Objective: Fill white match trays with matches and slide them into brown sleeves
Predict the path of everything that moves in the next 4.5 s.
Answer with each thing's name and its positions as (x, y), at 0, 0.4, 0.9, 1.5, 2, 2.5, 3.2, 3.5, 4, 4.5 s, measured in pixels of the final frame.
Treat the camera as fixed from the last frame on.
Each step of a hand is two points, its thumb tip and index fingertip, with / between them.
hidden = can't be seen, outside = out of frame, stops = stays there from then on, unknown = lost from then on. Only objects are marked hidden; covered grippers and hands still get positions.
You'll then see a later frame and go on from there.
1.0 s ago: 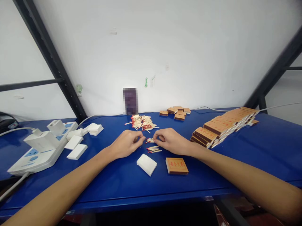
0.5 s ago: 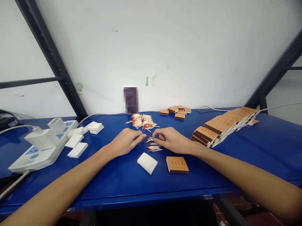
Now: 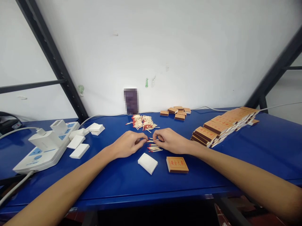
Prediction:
left hand: (146, 141)/(148, 143) (143, 143)/(150, 142) (142, 142)/(151, 140) (151, 141)/(154, 141) (149, 174)/(149, 158) (141, 137)/(141, 136) (141, 130)/(140, 135) (143, 129)/(142, 130) (136, 134)/(136, 136) (138, 133)/(137, 135)
right hand: (156, 141)/(156, 143) (156, 141)/(156, 143) (155, 141)/(155, 145) (155, 134)/(155, 139) (154, 149)/(152, 146) (154, 137)/(154, 137) (152, 132)/(154, 135) (153, 133)/(155, 136) (151, 131)/(151, 134) (150, 135)/(151, 137)

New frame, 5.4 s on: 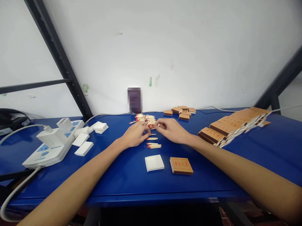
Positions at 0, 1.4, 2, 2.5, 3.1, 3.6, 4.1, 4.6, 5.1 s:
left hand: (150, 134)/(150, 134) (143, 133)/(146, 132) (146, 127)/(147, 127) (147, 134)/(150, 135) (142, 132)/(146, 132) (141, 130)/(144, 132) (140, 131)/(143, 131) (139, 130)/(141, 129) (138, 130)/(141, 130)
right hand: (156, 128)/(155, 131) (157, 131)/(152, 134) (157, 131)/(153, 131) (156, 132)/(154, 135) (152, 138)/(155, 136) (152, 137)/(157, 135) (153, 136)/(158, 135) (153, 134)/(158, 134) (158, 130)/(157, 132)

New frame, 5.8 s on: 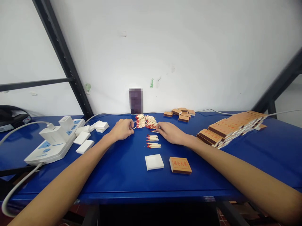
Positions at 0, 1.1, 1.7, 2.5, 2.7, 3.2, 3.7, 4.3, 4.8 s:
left hand: (131, 132)/(132, 129) (142, 130)/(144, 132) (153, 130)/(153, 130) (153, 135)/(155, 139) (145, 132)/(150, 130) (147, 133)/(149, 134) (146, 133)/(149, 133) (144, 131)/(147, 132) (143, 134)/(150, 134)
right hand: (156, 128)/(158, 132) (155, 129)/(154, 131) (155, 132)/(156, 136) (159, 131)/(158, 132) (158, 132)/(157, 133) (156, 131)/(153, 133) (160, 129)/(158, 131) (151, 130)/(152, 132) (159, 130)/(155, 131)

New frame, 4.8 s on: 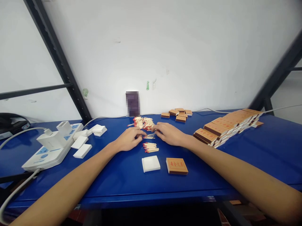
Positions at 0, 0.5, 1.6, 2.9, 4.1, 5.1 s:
left hand: (140, 136)/(147, 136) (143, 137)/(149, 134) (144, 137)/(149, 135) (145, 137)/(149, 135) (145, 137)/(148, 136) (150, 146)/(148, 144)
right hand: (156, 132)/(152, 133) (155, 130)/(151, 131) (159, 129)/(159, 131) (154, 129)/(154, 131) (152, 135)/(148, 137) (149, 147)/(149, 143)

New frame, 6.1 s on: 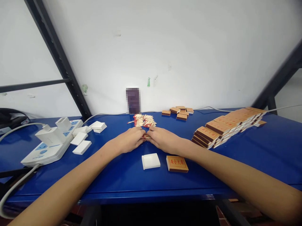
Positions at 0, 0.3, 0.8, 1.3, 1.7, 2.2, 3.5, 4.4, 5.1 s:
white match tray: (151, 161) (151, 161) (151, 161) (151, 161) (151, 161) (151, 161) (151, 161) (152, 160) (152, 155)
bundle of red-tipped matches: (147, 136) (147, 136) (145, 136) (144, 135) (149, 154) (150, 156) (152, 156) (152, 159) (152, 153)
left hand: (147, 138)/(144, 141) (145, 138)/(143, 141) (144, 139)/(142, 141) (142, 139)/(141, 141) (147, 160)/(142, 162) (150, 159)/(151, 156) (145, 155)/(144, 152) (145, 157)/(150, 156) (135, 123)/(138, 126)
right hand: (146, 139)/(149, 140) (146, 138)/(150, 141) (147, 138)/(149, 140) (147, 137)/(149, 140) (150, 157)/(157, 162) (151, 158)/(156, 162) (159, 156)/(156, 152) (156, 158)/(157, 157) (157, 159)/(152, 151)

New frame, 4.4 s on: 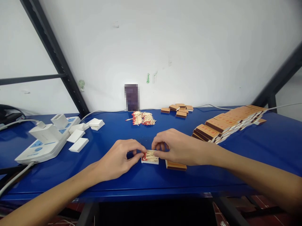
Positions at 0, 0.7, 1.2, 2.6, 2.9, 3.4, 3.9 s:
left hand: (143, 154)/(148, 154) (133, 121)/(137, 123) (132, 125)/(134, 124) (142, 135)/(145, 131) (145, 139)/(145, 139) (143, 137)/(143, 138) (146, 133)/(143, 137)
right hand: (154, 156)/(155, 155) (155, 156)/(150, 149) (154, 153)/(149, 148) (153, 134)/(153, 135) (149, 135)/(150, 137) (148, 134)/(149, 137) (147, 132)/(150, 136)

